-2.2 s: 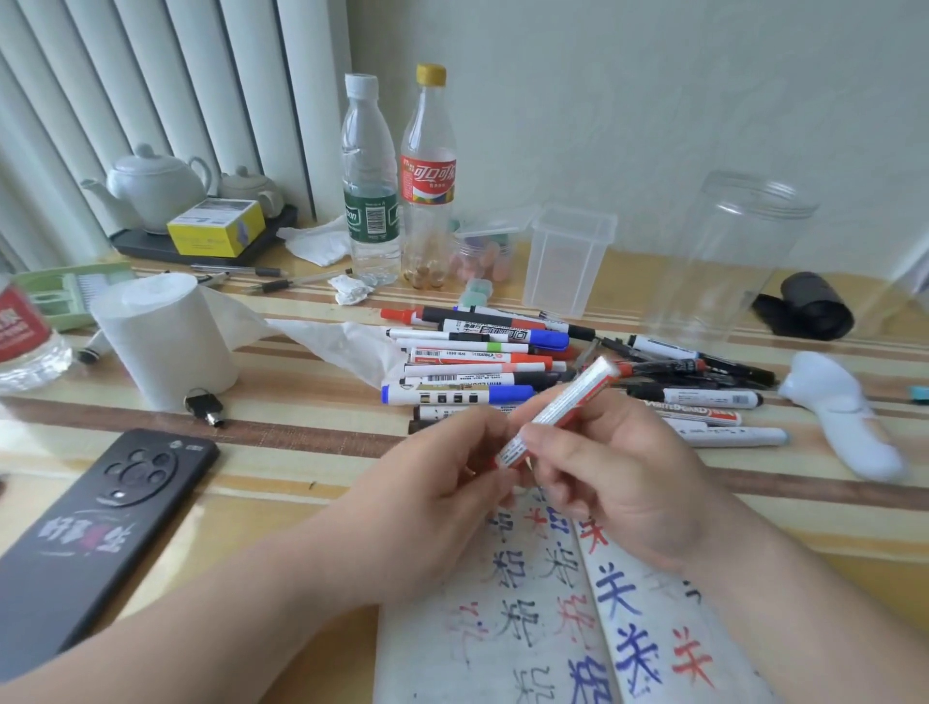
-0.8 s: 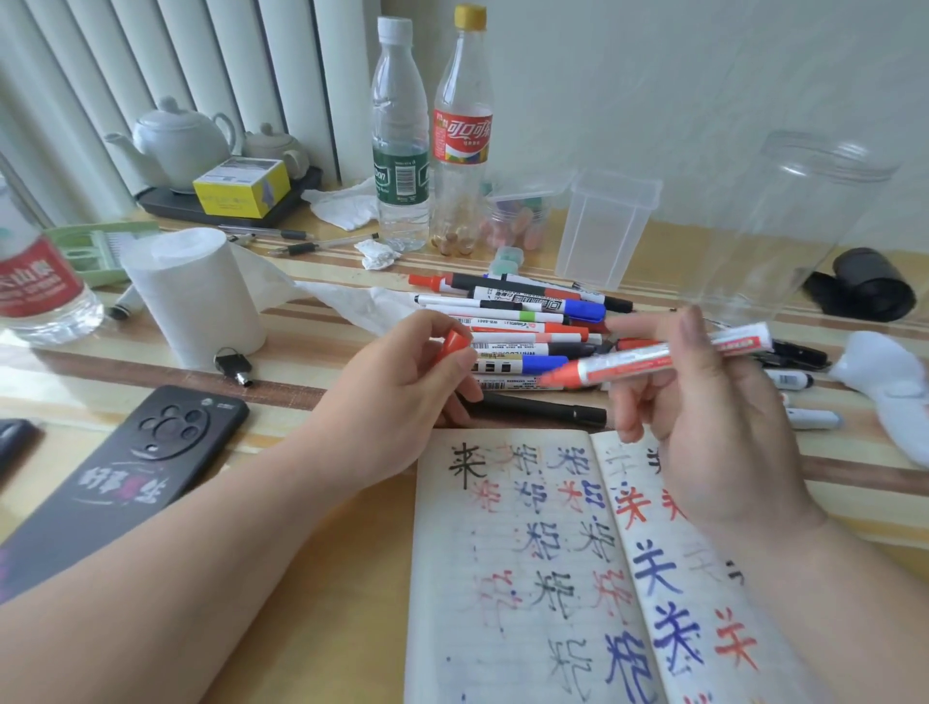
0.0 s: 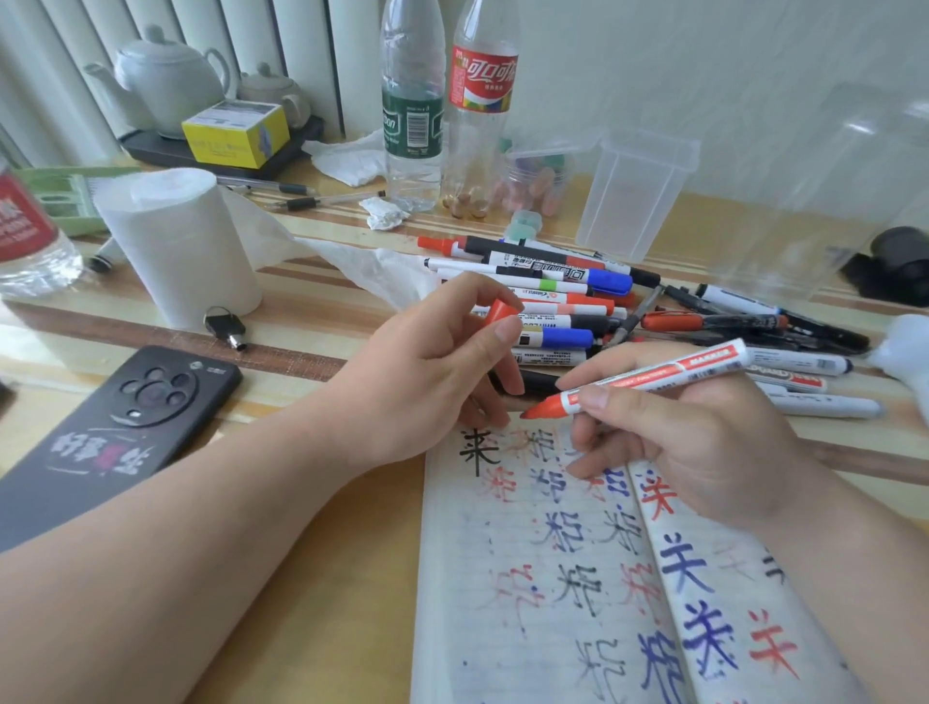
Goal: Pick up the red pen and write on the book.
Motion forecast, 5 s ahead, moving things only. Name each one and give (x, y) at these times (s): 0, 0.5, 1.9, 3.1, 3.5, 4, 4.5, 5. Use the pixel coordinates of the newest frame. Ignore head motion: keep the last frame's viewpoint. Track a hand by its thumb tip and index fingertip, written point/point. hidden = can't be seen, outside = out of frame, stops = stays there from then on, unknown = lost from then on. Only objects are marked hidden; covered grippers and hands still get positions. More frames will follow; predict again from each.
red and white marker: (636, 382) (616, 383) (629, 387) (625, 388) (624, 389) (630, 399) (628, 397) (637, 387)
left hand: (519, 323)/(521, 320) (517, 311)/(523, 313) (527, 324)/(527, 322) (530, 326)/(527, 322) stops
right hand: (588, 399)/(563, 393) (552, 405)/(558, 403) (566, 405)/(579, 414) (557, 406)/(568, 417) (552, 408)/(565, 417) (560, 429)/(578, 438) (554, 418)/(573, 429) (568, 407)/(583, 418)

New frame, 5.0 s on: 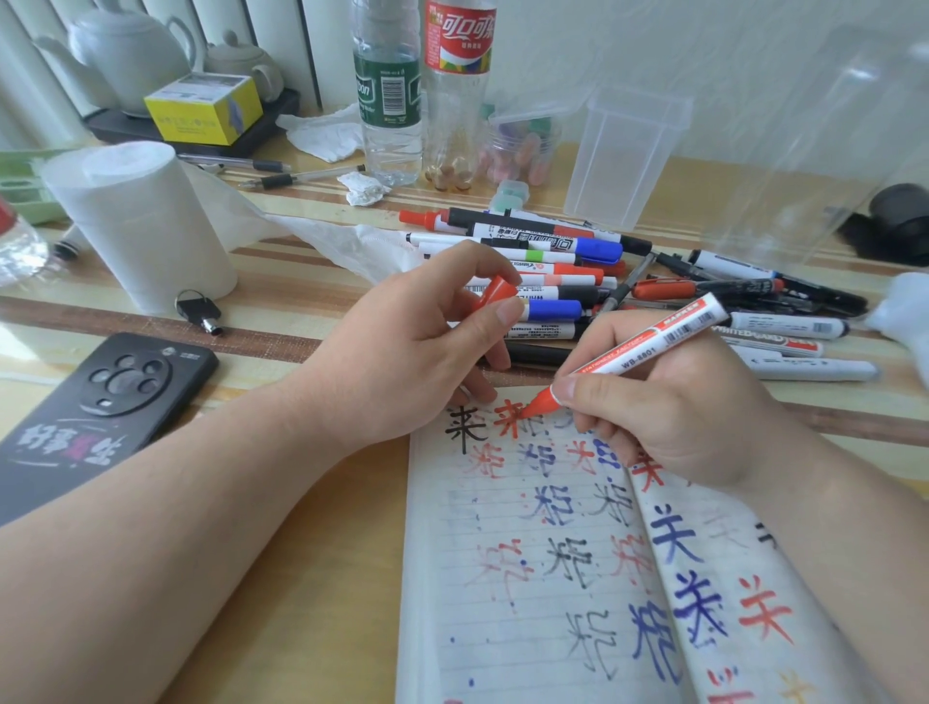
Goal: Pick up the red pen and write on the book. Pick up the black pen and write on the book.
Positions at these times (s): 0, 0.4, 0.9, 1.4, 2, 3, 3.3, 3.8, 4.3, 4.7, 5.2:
red and white marker: (626, 356) (673, 327) (687, 315) (616, 312) (616, 288) (600, 315) (660, 280) outside (819, 158) (812, 191) (812, 191)
black pen: (537, 354) (537, 354) (537, 354) (537, 354) (537, 354) (537, 354) (537, 354) (537, 354) (537, 354) (551, 358) (597, 328)
left hand: (519, 298)/(520, 289) (520, 319)/(544, 290) (541, 337)/(528, 318) (550, 345)/(558, 308) (568, 351)/(553, 367) (596, 387)/(587, 393) (592, 413)/(570, 392) (642, 343)/(638, 356) (640, 384)/(626, 385) (565, 519)/(559, 375) (559, 574)/(558, 397)
right hand: (555, 379)/(570, 390) (610, 358)/(615, 370) (624, 322)/(628, 317) (646, 298)/(588, 276) (660, 257)/(699, 169) (635, 272)/(667, 180) (731, 209)/(792, 120) outside outside (605, 370)/(585, 349) (648, 357)/(619, 344)

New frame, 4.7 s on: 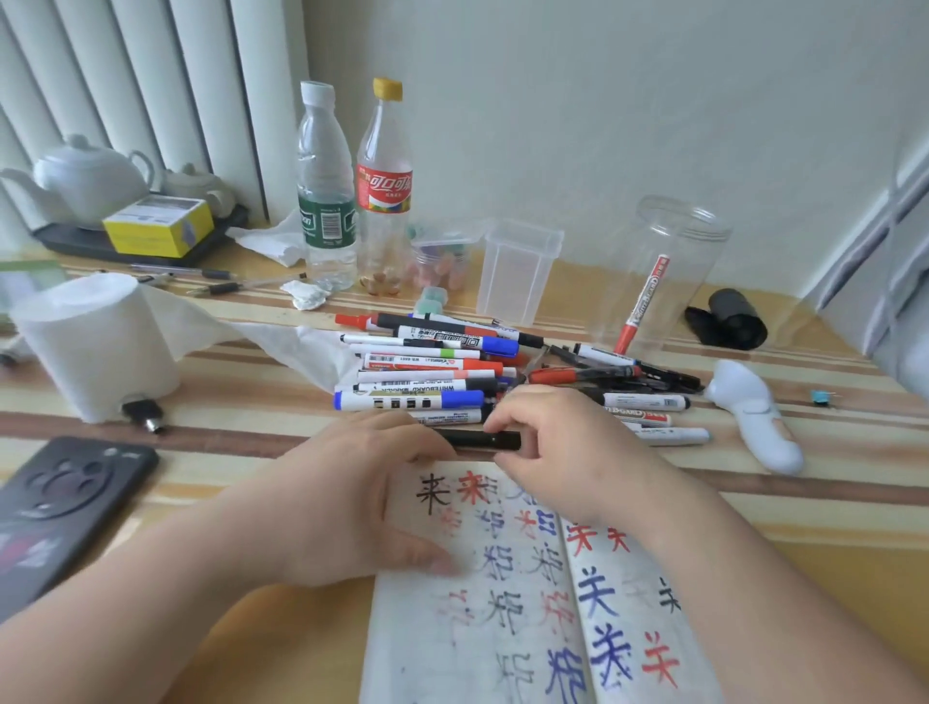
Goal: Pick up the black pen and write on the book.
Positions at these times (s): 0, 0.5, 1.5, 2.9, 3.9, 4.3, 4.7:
black pen: (464, 438) (495, 412) (558, 421) (562, 444) (566, 447) stops
left hand: (460, 576)/(460, 455) (455, 625)/(461, 474) (501, 447)/(489, 449) (486, 435)/(479, 456) (488, 432)/(474, 458) (489, 435)/(475, 460) (491, 437)/(466, 460)
right hand: (500, 448)/(484, 432) (529, 436)/(507, 427) (513, 411)/(520, 451) (531, 458)/(530, 456) (531, 460)/(536, 461) (532, 462)/(539, 463) (530, 461)/(543, 465)

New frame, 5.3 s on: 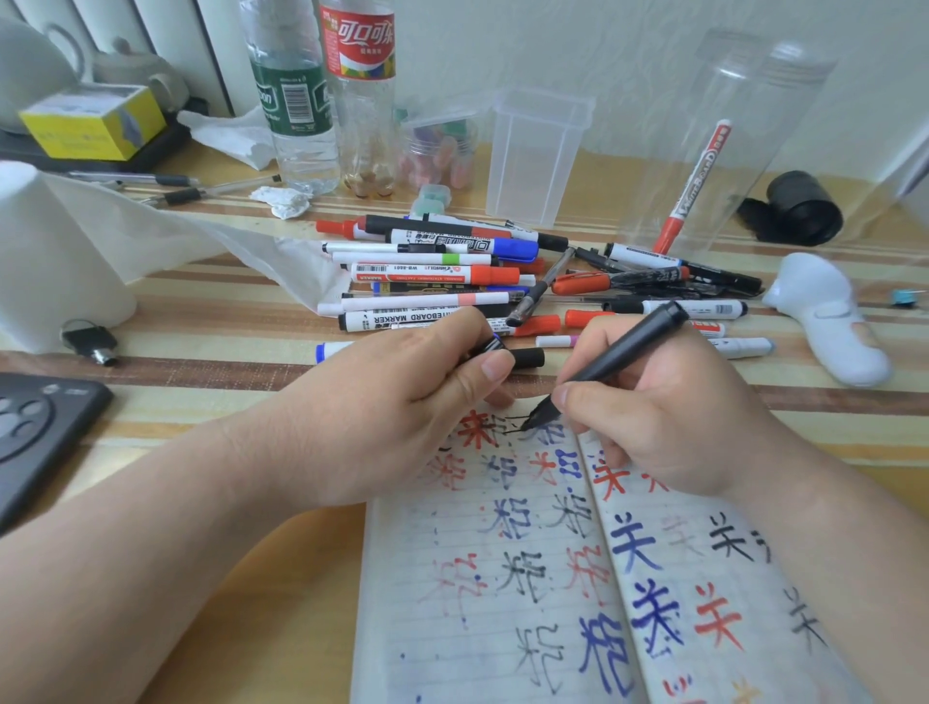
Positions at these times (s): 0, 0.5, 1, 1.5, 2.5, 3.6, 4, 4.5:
black pen: (605, 366) (614, 358) (607, 359) (606, 385) (617, 362) (624, 357) (620, 355) (599, 350)
left hand: (508, 348)/(482, 382) (507, 352)/(481, 383) (505, 341)/(474, 372) (509, 350)/(475, 378) (509, 354)/(476, 383) (532, 401)/(510, 386) (526, 386)/(511, 383) (508, 374)/(506, 366)
right hand: (553, 389)/(570, 397) (563, 376)/(569, 378) (558, 373)/(563, 375) (560, 410)/(566, 414) (571, 385)/(577, 390) (591, 372)/(577, 360) (577, 380)/(570, 357) (550, 348)/(568, 382)

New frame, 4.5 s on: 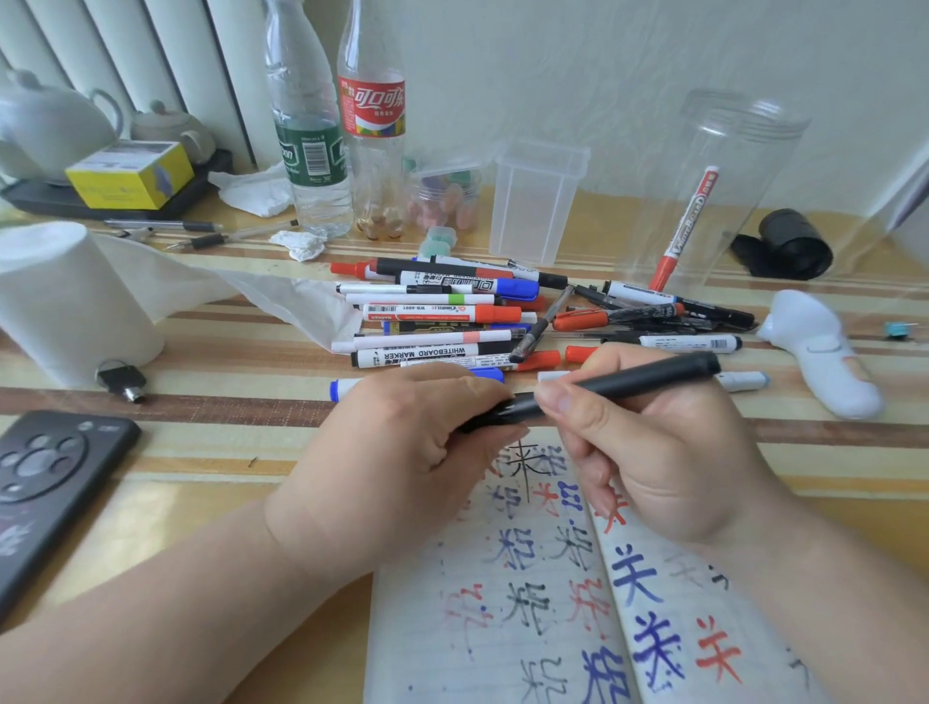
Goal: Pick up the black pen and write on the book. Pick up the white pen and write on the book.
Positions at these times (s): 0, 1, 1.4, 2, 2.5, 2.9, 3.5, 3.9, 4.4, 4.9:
black pen: (595, 389) (627, 260) outside (678, 214) stops
white marker with black cap: (524, 397) (524, 397) (524, 397) (479, 395) (576, 336) (579, 394) (626, 398) (602, 427) (500, 473) (502, 464)
left hand: (510, 412)/(508, 403) (510, 459)/(527, 397) (523, 431)/(531, 373) (465, 385)/(490, 343) (453, 356)/(456, 340) (511, 426)/(500, 421) (502, 419)/(461, 474) (439, 368)/(443, 422) (435, 350)/(430, 402) (438, 358)/(417, 416)
right hand: (548, 389)/(566, 420) (652, 230)/(681, 192) outside (599, 294)/(591, 280) (524, 364)/(525, 387) (540, 393)/(523, 386) (562, 392)/(571, 424) (533, 459)/(535, 440) (468, 500)/(455, 485) (461, 486)/(467, 487)

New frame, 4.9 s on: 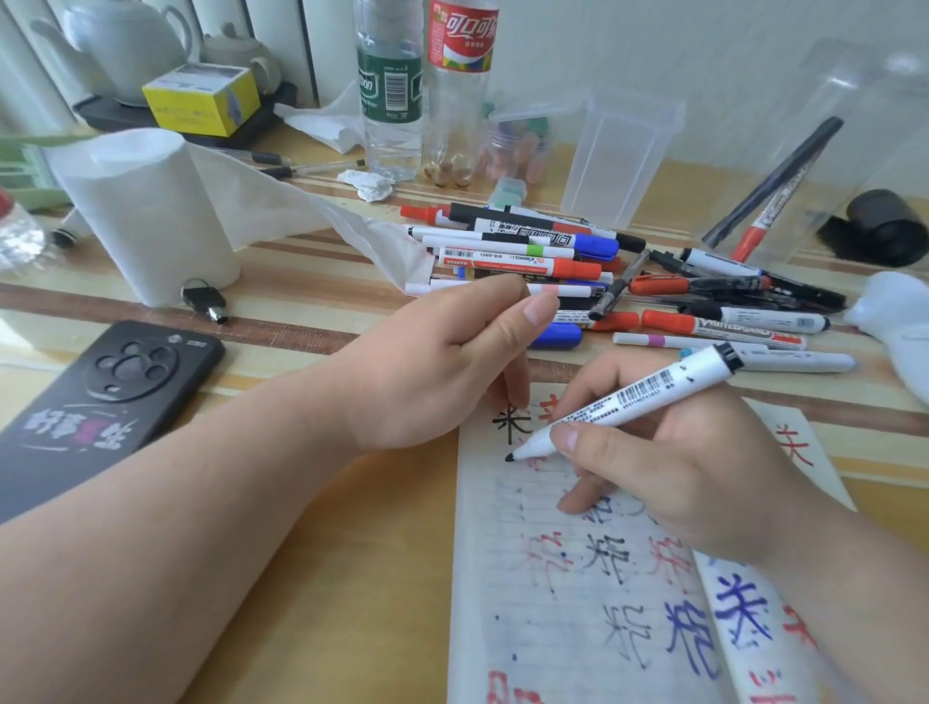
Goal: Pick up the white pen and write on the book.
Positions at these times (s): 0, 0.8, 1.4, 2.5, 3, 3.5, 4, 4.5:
white marker with black cap: (627, 404) (622, 401) (609, 421) (630, 414) (616, 420) (642, 405) (786, 320) (712, 354)
left hand: (547, 297)/(507, 359) (549, 305)/(520, 360) (550, 303)/(521, 359) (557, 303)/(520, 356) (556, 297)/(516, 354) (559, 314)/(534, 335) (599, 351)/(563, 333) (615, 369)/(599, 355)
right hand: (559, 429)/(563, 431) (549, 419)/(567, 433) (543, 446)/(551, 448) (564, 437)/(571, 445) (540, 448)/(557, 446) (591, 435)/(595, 444) (704, 321)/(711, 326) (681, 358)/(633, 341)

